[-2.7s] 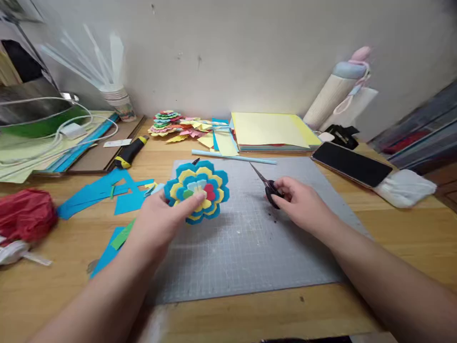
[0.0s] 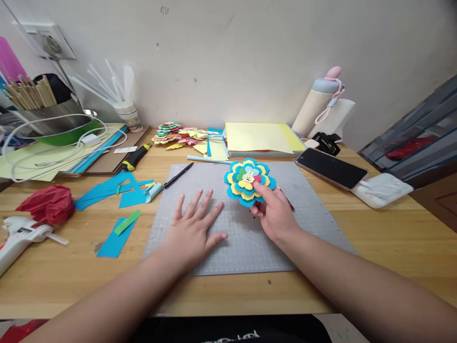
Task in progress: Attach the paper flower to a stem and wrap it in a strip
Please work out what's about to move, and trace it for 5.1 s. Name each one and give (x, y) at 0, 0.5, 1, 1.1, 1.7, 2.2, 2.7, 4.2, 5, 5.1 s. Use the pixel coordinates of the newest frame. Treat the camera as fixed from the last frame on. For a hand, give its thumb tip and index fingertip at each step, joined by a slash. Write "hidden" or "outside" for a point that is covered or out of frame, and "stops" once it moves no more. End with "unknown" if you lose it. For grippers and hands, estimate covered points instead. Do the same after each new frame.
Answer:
layered blue and yellow paper flower: (249, 182) (236, 194) (228, 204) (226, 204) (225, 206) (218, 206) (199, 190) (179, 172) stops
light blue rolled paper stem: (218, 161) (218, 161) (218, 161) (218, 161) (218, 161) (218, 161) (218, 161) (235, 233) (232, 237) (232, 237)
left hand: (228, 236)/(224, 206) (184, 239)/(162, 209) (232, 203)/(235, 203) (232, 207)/(233, 203) (231, 212)/(231, 206) (223, 206)/(225, 201) (207, 185)/(207, 183) (175, 168)/(177, 168) (175, 169)/(181, 171) (175, 169)/(181, 170)
right hand: (254, 181)/(254, 187) (242, 191)/(240, 197) (231, 205)/(229, 207) (230, 204)/(228, 206) (228, 211)/(225, 203) (241, 193)/(238, 194) (247, 180)/(247, 176) (231, 228)/(226, 231) (229, 231)/(223, 236) (228, 231)/(223, 236)

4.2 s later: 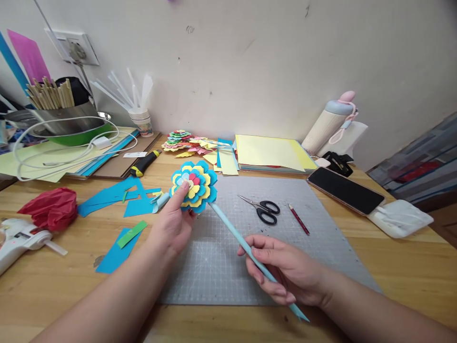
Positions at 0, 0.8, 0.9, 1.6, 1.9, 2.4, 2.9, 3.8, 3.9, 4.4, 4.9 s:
layered blue and yellow paper flower: (194, 185) (194, 188) (193, 188) (194, 191) (193, 190) (195, 175) (195, 188) (191, 191) (189, 191) (189, 194) (211, 208)
light blue rolled paper stem: (255, 259) (251, 264) (251, 264) (253, 262) (252, 257) (249, 231) (250, 219) (245, 225) (242, 223) (243, 228) (270, 264)
left hand: (191, 180)/(191, 180) (192, 182)/(196, 183) (192, 182)/(196, 182) (194, 184)/(194, 187) (194, 184)/(193, 187) (187, 178)/(184, 182) (181, 175)/(196, 182) (194, 184)/(195, 188) (192, 184)/(193, 189) (192, 184)/(193, 191) (215, 195)/(215, 203)
right hand: (249, 252)/(242, 255) (246, 256)/(239, 260) (246, 256)/(239, 260) (247, 253)/(239, 258) (248, 250)/(239, 257) (255, 239)/(244, 242) (259, 230)/(249, 223) (255, 233)/(248, 223) (263, 218)/(253, 217) (261, 229)/(251, 233) (249, 242)/(247, 250)

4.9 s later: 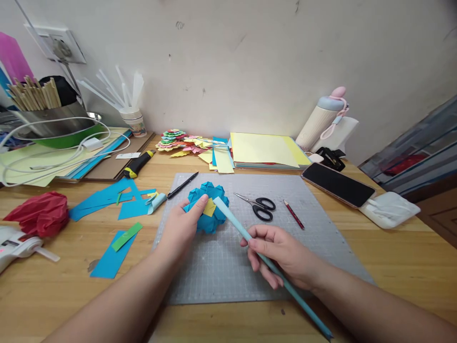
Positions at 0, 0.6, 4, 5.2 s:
light blue rolled paper stem: (266, 259) (256, 263) (250, 251) (250, 251)
white hot glue gun: (11, 248) (11, 248) (157, 251) (161, 256)
left hand: (209, 194)/(210, 202) (234, 226)/(229, 244) (169, 257)/(171, 256) (174, 259)/(178, 250)
right hand: (245, 239)/(243, 247) (245, 258)/(243, 263) (246, 253)/(250, 261) (247, 252)/(251, 261)

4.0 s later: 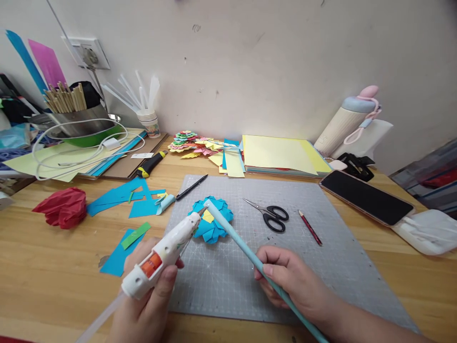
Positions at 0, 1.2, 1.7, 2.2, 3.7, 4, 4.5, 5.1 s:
white hot glue gun: (163, 253) (166, 259) (168, 260) (168, 261) (177, 263) (174, 263) (178, 267) (182, 269)
left hand: (173, 263)/(176, 261) (178, 267)/(183, 256) (178, 264)/(182, 263) (180, 262)/(180, 270) (187, 266)/(191, 273) (182, 267)/(183, 277) (184, 268)/(187, 278) (189, 273)/(192, 277)

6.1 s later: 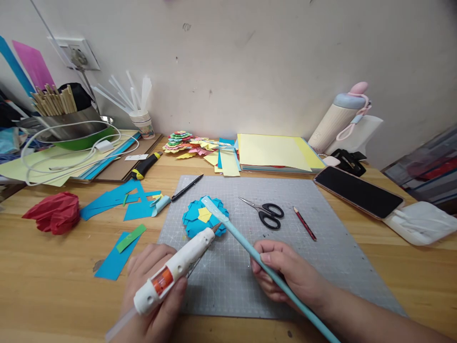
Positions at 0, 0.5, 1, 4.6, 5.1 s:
white hot glue gun: (175, 269) (172, 265) (168, 267) hidden (11, 248)
right hand: (255, 259)/(257, 270) (260, 252)/(261, 268) (258, 249)/(257, 257) (249, 248)/(248, 266) (250, 249)/(250, 265)

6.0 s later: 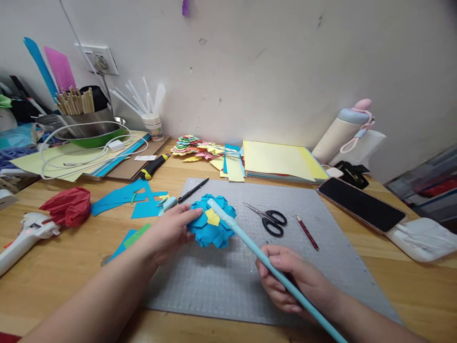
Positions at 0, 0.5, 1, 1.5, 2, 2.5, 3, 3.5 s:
layered blue and yellow paper flower: (212, 221) (209, 229) (206, 228) stops
light blue rolled paper stem: (270, 266) (257, 263) (257, 264) (257, 264) (255, 263) stops
left hand: (207, 209)/(204, 217) (201, 217)/(211, 212) stops
right hand: (264, 259)/(263, 275) (254, 261)/(254, 274) (253, 261)/(254, 275) (250, 259)/(252, 274) (248, 265)/(258, 272) (246, 268)/(256, 270) (249, 273)/(240, 251) (247, 270)/(237, 254)

